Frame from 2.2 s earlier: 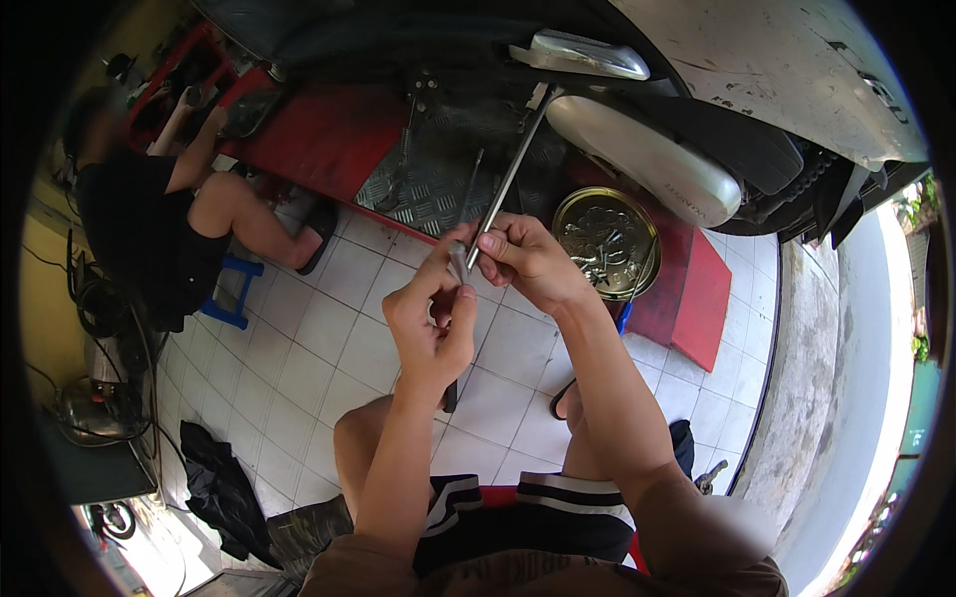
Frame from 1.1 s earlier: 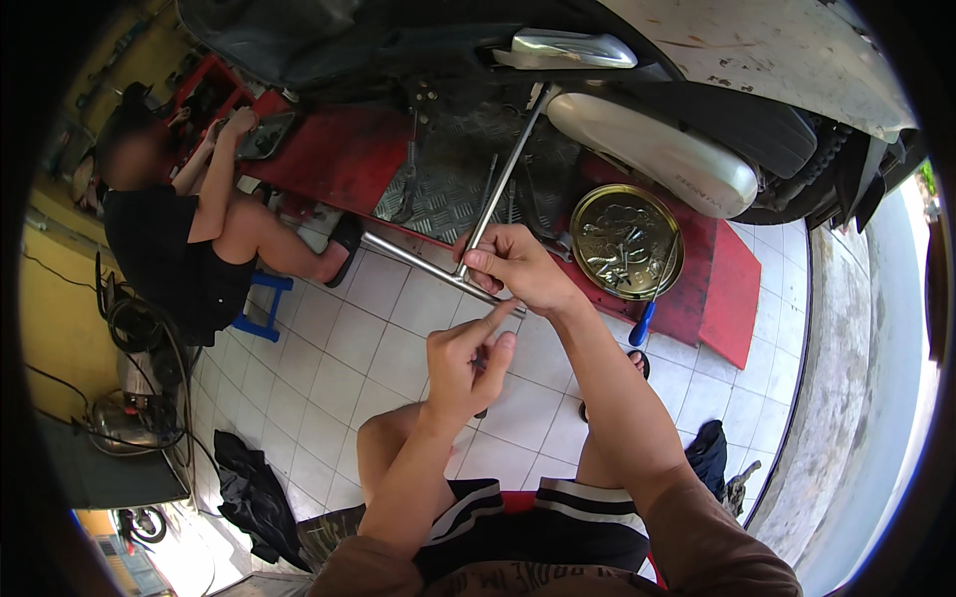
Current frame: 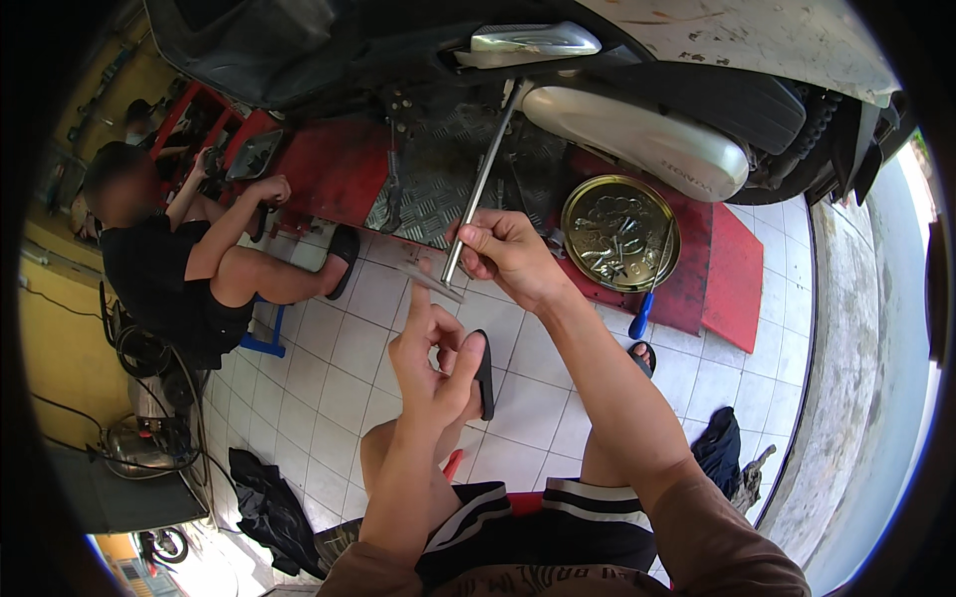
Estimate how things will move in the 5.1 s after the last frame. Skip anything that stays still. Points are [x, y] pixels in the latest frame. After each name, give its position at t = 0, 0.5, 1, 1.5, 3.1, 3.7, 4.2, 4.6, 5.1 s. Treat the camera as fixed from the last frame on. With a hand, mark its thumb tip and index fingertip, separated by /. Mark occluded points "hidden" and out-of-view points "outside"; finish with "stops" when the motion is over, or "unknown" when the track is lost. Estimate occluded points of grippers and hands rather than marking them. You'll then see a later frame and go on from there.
steel T-handle socket wrench: [478, 188] [479, 190] [484, 190] [474, 193] [461, 192] [525, 222] [619, 241] [637, 236] [599, 249]
small steel bolt: hidden hidden hidden hidden hidden hidden hidden [573, 244] [502, 227]
left hand: [479, 327]/[449, 276] [473, 327]/[447, 272] [504, 338]/[487, 289] [485, 313]/[473, 284] [465, 282]/[437, 253] [562, 331]/[548, 329] [590, 273]/[585, 267] [575, 245]/[569, 243] [505, 215]/[507, 217]
right hand: [460, 226]/[448, 237] [466, 215]/[455, 225] [476, 205]/[462, 214] [469, 207]/[456, 212] [442, 224]/[434, 240] [537, 283]/[540, 285] [653, 268]/[651, 262] [665, 270]/[684, 280] [640, 259]/[658, 268]

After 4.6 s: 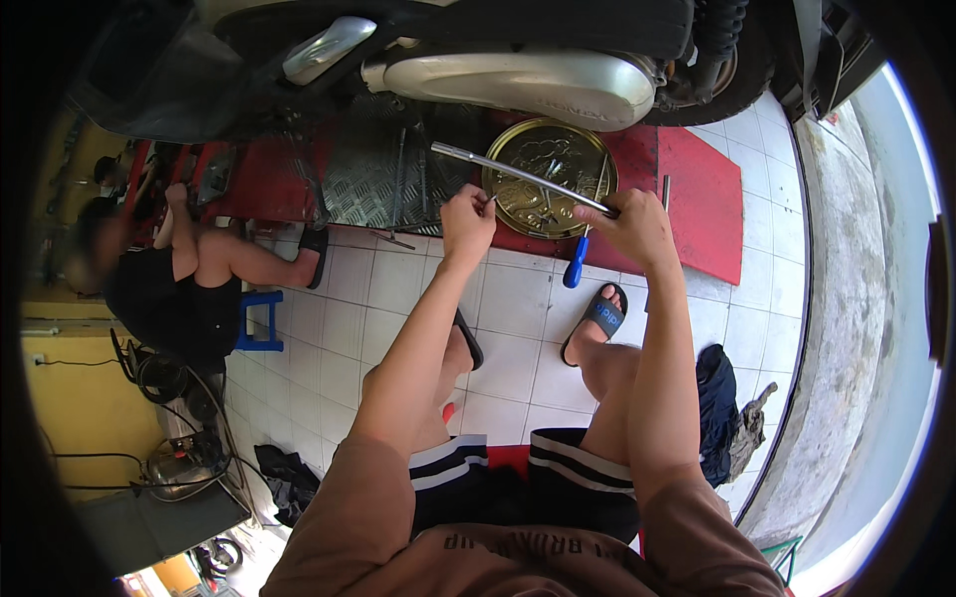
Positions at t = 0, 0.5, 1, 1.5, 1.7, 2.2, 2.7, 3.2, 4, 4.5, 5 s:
steel T-handle socket wrench: [541, 182] [495, 205] [488, 201] [487, 198] [485, 199] [461, 203] [428, 261] [455, 250] [429, 215] [392, 201] [381, 197]
small steel bolt: [490, 200] [402, 203] [395, 197] [398, 190] [392, 187] [370, 178] [386, 140] hidden hidden hidden hidden
left hand: [492, 201]/[485, 200] [400, 192]/[406, 192] [384, 185]/[391, 185] [383, 185]/[391, 188] [382, 182]/[390, 185] [374, 179]/[373, 182] [423, 175]/[396, 153] [472, 73]/[445, 51] [444, 72]/[423, 49] [314, 294]/[331, 273] [411, 347]/[372, 287]
right hand: [575, 214]/[608, 221] [540, 208]/[570, 213] [539, 201]/[577, 213] [538, 200]/[574, 213] [539, 201]/[575, 216] [528, 215]/[545, 234] [442, 297]/[442, 317] [442, 222]/[435, 244] [409, 305]/[419, 304] [370, 276]/[377, 279] [365, 261]/[374, 263]

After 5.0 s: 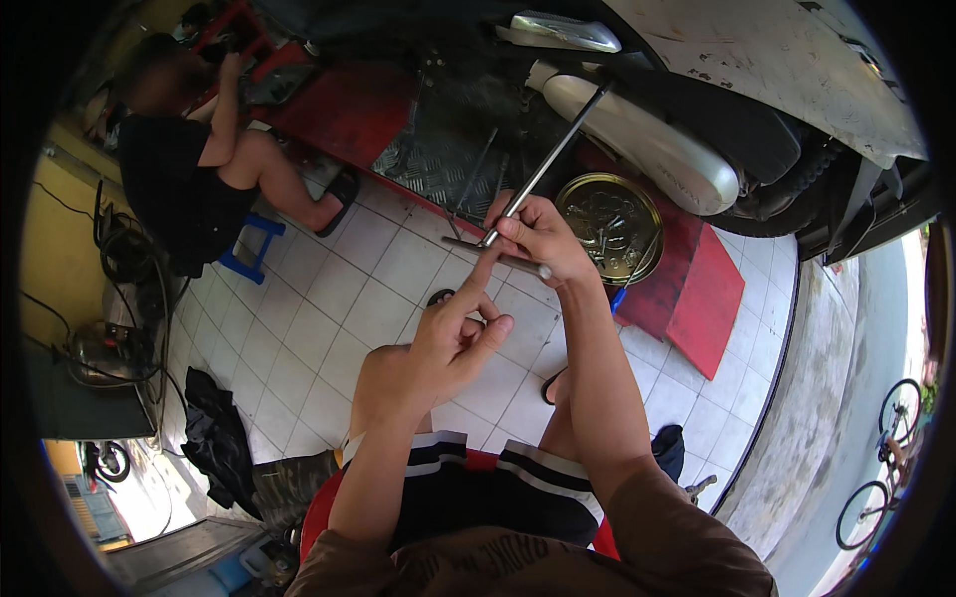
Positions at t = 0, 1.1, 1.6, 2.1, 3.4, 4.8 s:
steel T-handle socket wrench: [538, 175] [540, 173] [540, 169] [549, 172] [555, 166] [493, 216]
left hand: [497, 318]/[480, 248] [522, 348]/[517, 267] [505, 302]/[473, 233] [533, 348]/[534, 256] [539, 329]/[523, 249] [515, 369]/[509, 368]
right hand: [497, 220]/[490, 227] [529, 191]/[510, 199] [536, 181]/[513, 188] [554, 181]/[529, 185] [562, 174]/[541, 175] [490, 266]/[498, 280]

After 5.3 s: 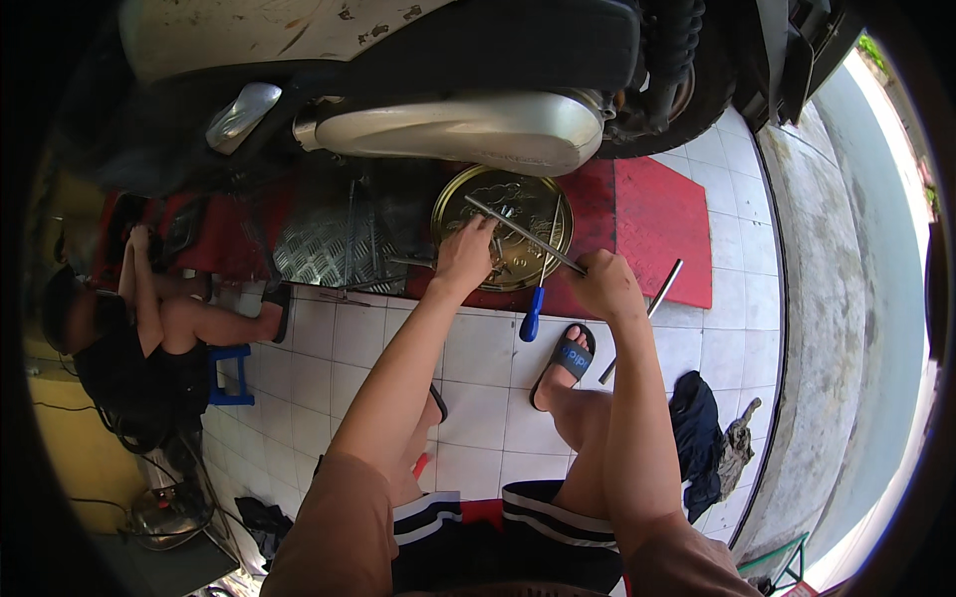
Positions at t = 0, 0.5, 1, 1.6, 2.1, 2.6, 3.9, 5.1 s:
steel T-handle socket wrench: [550, 249] [507, 264] [456, 271] [451, 271] [441, 289] [483, 276] [504, 283] [508, 280]
small steel bolt: hidden [415, 233] [344, 254] [342, 238] [389, 133] [409, 108] hidden hidden
left hand: [490, 246]/[493, 229] [418, 247]/[422, 245] [357, 252]/[364, 253] [352, 240]/[365, 242] [431, 193]/[406, 154] [469, 132]/[460, 116] [471, 109]/[467, 126] [472, 105]/[465, 112]
right hand: [560, 271]/[578, 272] [537, 278]/[557, 277] [502, 284]/[527, 284] [499, 286]/[516, 297] [446, 322]/[457, 363] [476, 264]/[460, 329] [475, 216]/[451, 300] [472, 219]/[455, 303]

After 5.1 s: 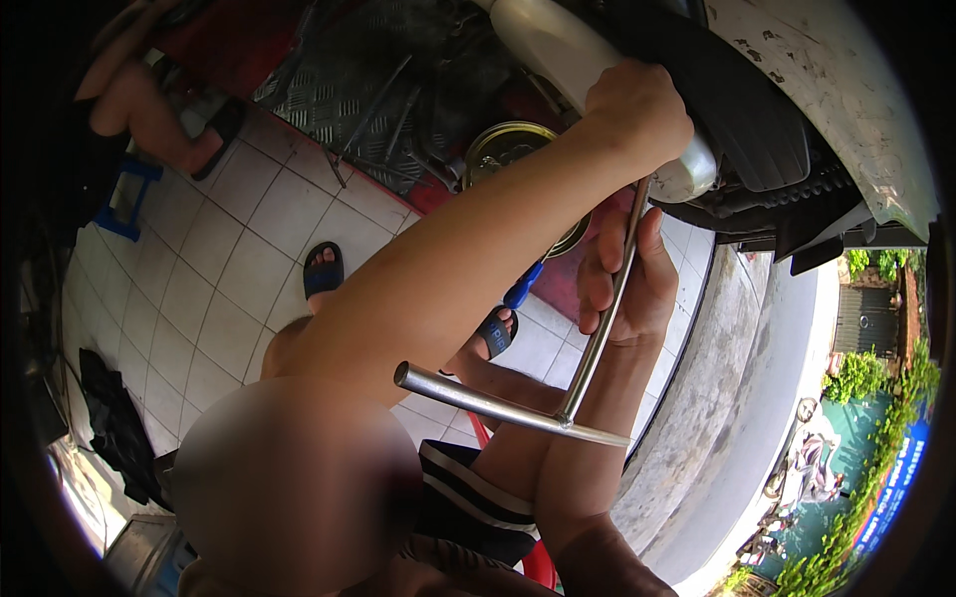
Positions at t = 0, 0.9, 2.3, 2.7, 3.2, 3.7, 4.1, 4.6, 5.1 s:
steel T-handle socket wrench: [624, 261] [627, 254] [608, 209] [572, 209] [568, 213] [574, 210] [595, 206] [574, 208] [587, 203]
left hand: [676, 115]/[647, 106] [676, 104]/[640, 107] [528, 399]/[533, 363] [532, 401]/[574, 333] [516, 380]/[499, 246] [556, 444]/[582, 331] [533, 413]/[510, 307] [563, 454]/[605, 366] [564, 432]/[533, 294]
right hand: [672, 208]/[612, 260] [668, 199]/[610, 243] [577, 274]/[537, 277] [575, 246]/[530, 244] [578, 245]/[542, 235] [593, 239]/[552, 223] [617, 239]/[572, 215] [602, 225]/[563, 208] [623, 226]/[572, 200]

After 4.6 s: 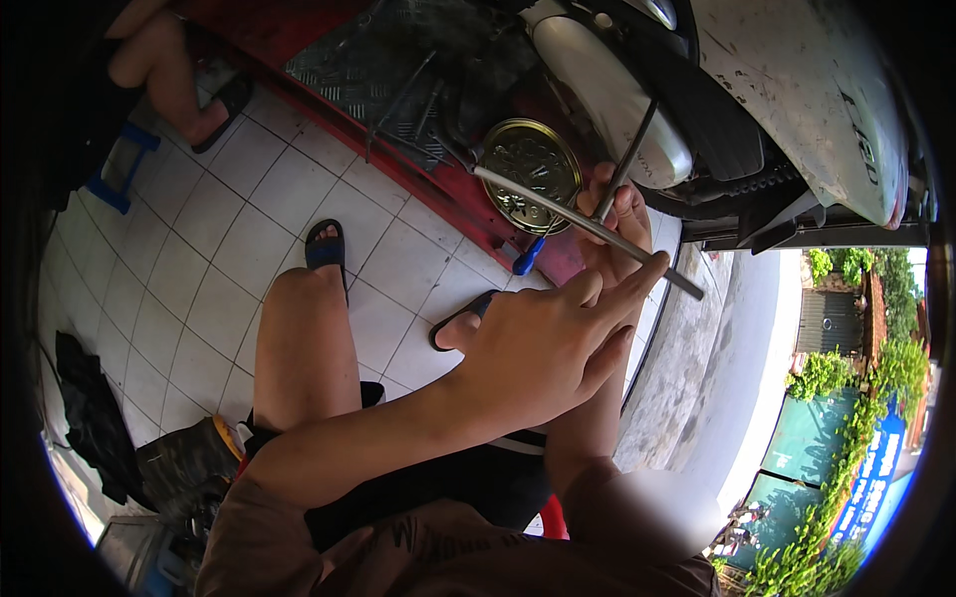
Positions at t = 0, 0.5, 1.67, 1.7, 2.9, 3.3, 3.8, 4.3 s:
steel T-handle socket wrench: [621, 169] [629, 166] [643, 172] [645, 174] [637, 180] [628, 178] [635, 196] [586, 242]
left hand: [622, 335]/[651, 256] [622, 316]/[602, 215] [622, 326]/[648, 245] [619, 325]/[641, 242] [575, 266]/[640, 240] [575, 266]/[619, 248] [591, 290]/[613, 281] [585, 362]/[592, 354]
right hand: [631, 184]/[602, 174] [644, 186]/[609, 169] [660, 188]/[626, 171] [662, 186]/[628, 169] [646, 184]/[614, 193] [633, 180]/[603, 199] [629, 206]/[604, 238] [589, 297]/[579, 301]

